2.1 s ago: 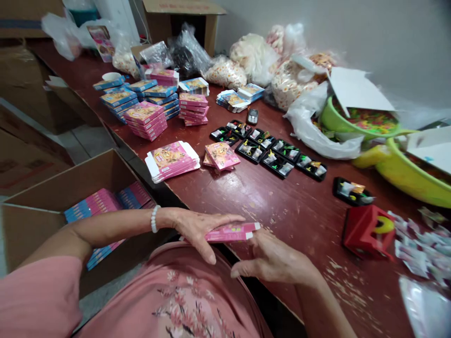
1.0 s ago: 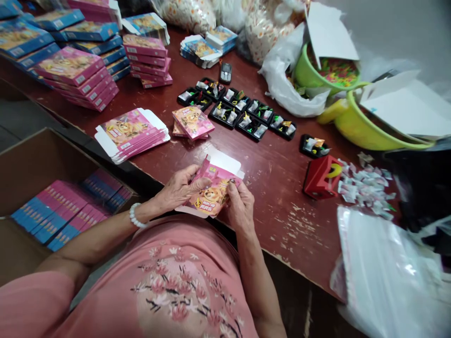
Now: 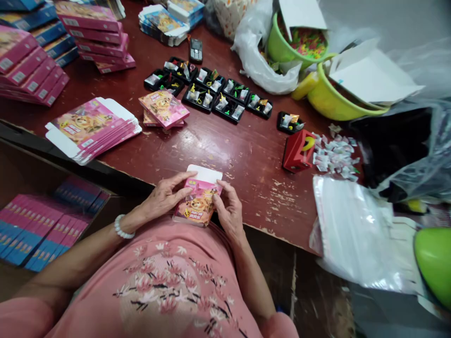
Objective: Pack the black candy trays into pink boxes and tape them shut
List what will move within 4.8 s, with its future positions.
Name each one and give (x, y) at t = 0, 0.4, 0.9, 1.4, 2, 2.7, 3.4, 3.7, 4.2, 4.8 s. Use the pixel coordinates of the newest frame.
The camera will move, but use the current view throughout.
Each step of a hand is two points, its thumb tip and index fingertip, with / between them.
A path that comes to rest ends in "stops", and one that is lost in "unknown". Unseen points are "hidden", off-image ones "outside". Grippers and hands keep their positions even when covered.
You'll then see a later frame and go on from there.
pink candy box: (198, 199) (199, 207) (199, 209) (200, 207) (199, 208) (199, 207) (201, 212) (200, 211) (184, 163) (185, 159)
black candy tray: (229, 109) (229, 109) (229, 109) (229, 109) (229, 109) (229, 109) (229, 109) (229, 109) (229, 109) (230, 124)
left hand: (192, 188)/(196, 174) (197, 186)/(200, 175) (204, 188)/(200, 189) (202, 188)/(197, 190) (197, 193)/(193, 193) (198, 191)/(194, 193) (193, 206)/(205, 203) (196, 205)/(204, 201) (156, 167)/(163, 161) (192, 177)/(179, 140)
right hand: (216, 193)/(217, 182) (219, 194)/(218, 193) (215, 194)/(217, 196) (218, 195)/(215, 194) (303, 166)/(310, 160) (299, 165)/(297, 168) (205, 203)/(212, 188) (202, 202)/(210, 188) (235, 131)/(234, 130) (228, 133)/(228, 133)

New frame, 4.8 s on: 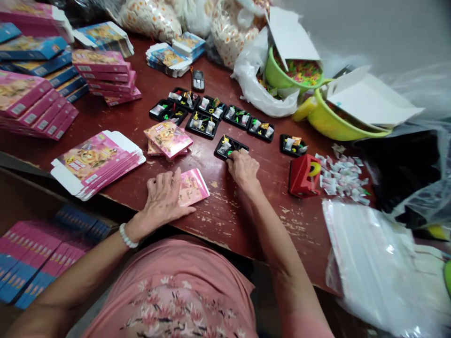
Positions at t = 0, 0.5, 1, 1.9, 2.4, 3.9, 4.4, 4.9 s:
pink candy box: (186, 189) (193, 196) (183, 186) (187, 190) (201, 203) (196, 247) stops
black candy tray: (231, 150) (241, 179) (228, 175) (215, 194) (223, 202) hidden hidden hidden
left hand: (193, 207)/(180, 170) (190, 212)/(190, 175) (184, 207)/(184, 168) (184, 208)/(187, 170) (194, 221)/(203, 182) (193, 233)/(192, 226) (198, 233)/(196, 228) (201, 226)/(194, 230)
right hand: (229, 160)/(229, 158) (217, 197)/(211, 190) (224, 190)/(235, 158) (223, 195)/(228, 175) (219, 192)/(217, 190) (213, 238)/(215, 235) (214, 234)/(217, 234) (214, 233)/(216, 236)

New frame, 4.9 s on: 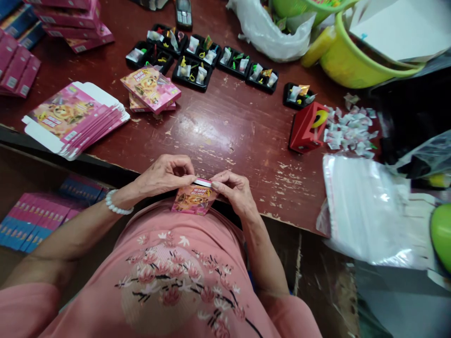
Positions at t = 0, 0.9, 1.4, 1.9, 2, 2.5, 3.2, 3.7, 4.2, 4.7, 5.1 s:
pink candy box: (195, 197) (190, 197) (208, 168) (216, 156) (217, 156) (216, 157) (213, 155) (213, 155) (216, 153) (201, 117) (199, 97)
pink candy box: (151, 87) (151, 87) (151, 87) (151, 87) (151, 87) (151, 87) (151, 87) (151, 87) (151, 87) (153, 86) (160, 91)
left hand: (196, 177)/(190, 181) (186, 192)/(189, 180) (196, 167)/(196, 158) (203, 159)/(216, 155) (202, 160)/(218, 155) (202, 159)/(214, 155) (200, 161)/(213, 157) (199, 160)/(216, 156) (204, 157)/(214, 147) (156, 104)/(173, 86) (155, 111)/(166, 78)
right hand: (210, 183)/(213, 187) (200, 188)/(195, 181) (308, 145)/(305, 137) (313, 138)/(318, 139) (315, 137)/(320, 139) unknown

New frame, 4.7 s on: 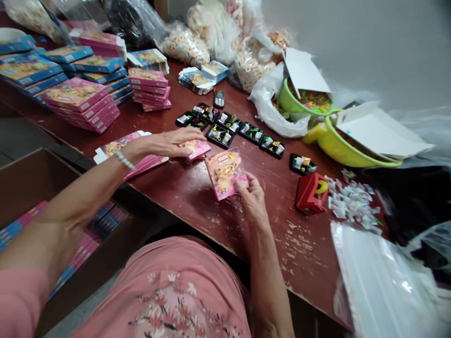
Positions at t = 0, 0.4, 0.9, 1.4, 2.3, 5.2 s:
pink candy box: (226, 174) (226, 159) (200, 138) (191, 138) stops
pink candy box: (121, 148) (121, 148) (121, 148) (137, 151) (186, 175) (179, 204)
pink candy box: (195, 146) (194, 145) (178, 141) hidden hidden hidden
left hand: (195, 159)/(209, 148) (186, 158)/(200, 136) unknown
right hand: (235, 180)/(239, 174) (241, 155)/(243, 152) (209, 119)/(208, 124) (204, 123)/(204, 125) (199, 175)/(204, 174) (176, 196)/(184, 167)

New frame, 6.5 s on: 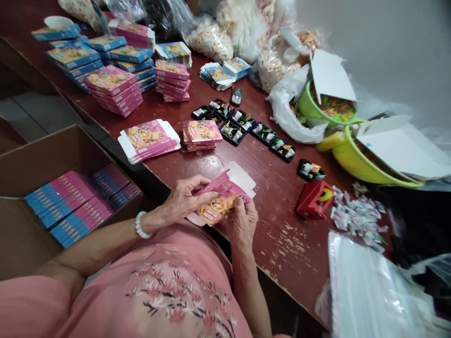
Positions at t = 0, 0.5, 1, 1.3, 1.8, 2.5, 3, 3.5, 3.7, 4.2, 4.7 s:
pink candy box: (221, 199) (213, 213) (215, 221) (213, 229) (211, 234) (212, 236) (212, 234) (212, 232) (213, 231) (214, 233) (211, 236)
left hand: (217, 193)/(214, 187) (210, 198)/(208, 192) (209, 212)/(207, 184) (210, 215)/(219, 202) (213, 213)/(216, 209) (217, 217)/(214, 218) (216, 220)/(212, 218) (215, 218)/(213, 216) (215, 218)/(212, 218) (211, 220)/(212, 221) (204, 229)/(218, 228)
right hand: (237, 196)/(234, 196) (232, 207)/(236, 193) (233, 223)/(239, 210) (234, 227)/(232, 218) (230, 225)/(231, 220) (230, 226)/(230, 229) (298, 221)/(299, 214) (320, 205)/(325, 213) (322, 210)/(324, 219) (238, 228)/(234, 227) (217, 229)/(223, 221)

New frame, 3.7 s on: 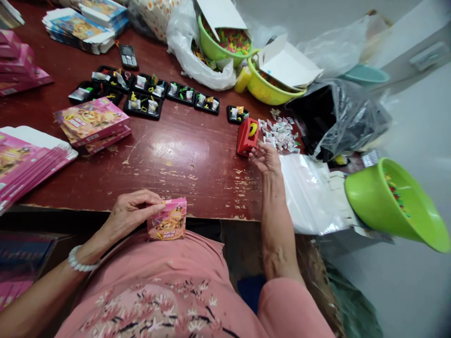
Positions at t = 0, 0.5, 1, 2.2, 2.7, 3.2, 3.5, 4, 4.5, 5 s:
pink candy box: (167, 220) (164, 223) (164, 227) (126, 164) (139, 167) (141, 177) (124, 169) (133, 164) (143, 168) (139, 167)
black candy tray: (143, 106) (143, 106) (143, 106) (142, 104) (157, 122) (178, 151) (181, 151) (169, 153) (166, 166) (165, 162)
left hand: (162, 206)/(161, 208) (157, 212)/(160, 211) (154, 225)/(169, 214) (116, 184)/(117, 167) (145, 185)/(118, 151) (144, 194)/(136, 158) (133, 194)/(127, 153) (139, 188)/(133, 146) (136, 189)/(142, 149) (137, 188)/(137, 147)
right hand: (253, 142)/(257, 148) (183, 203)/(182, 204) (167, 216)/(172, 204) (151, 112)/(149, 109) (162, 131)/(162, 130) (161, 169)/(158, 174) (184, 169)/(183, 133) (171, 173)/(173, 135) (167, 186)/(155, 143) (168, 164)/(176, 157)

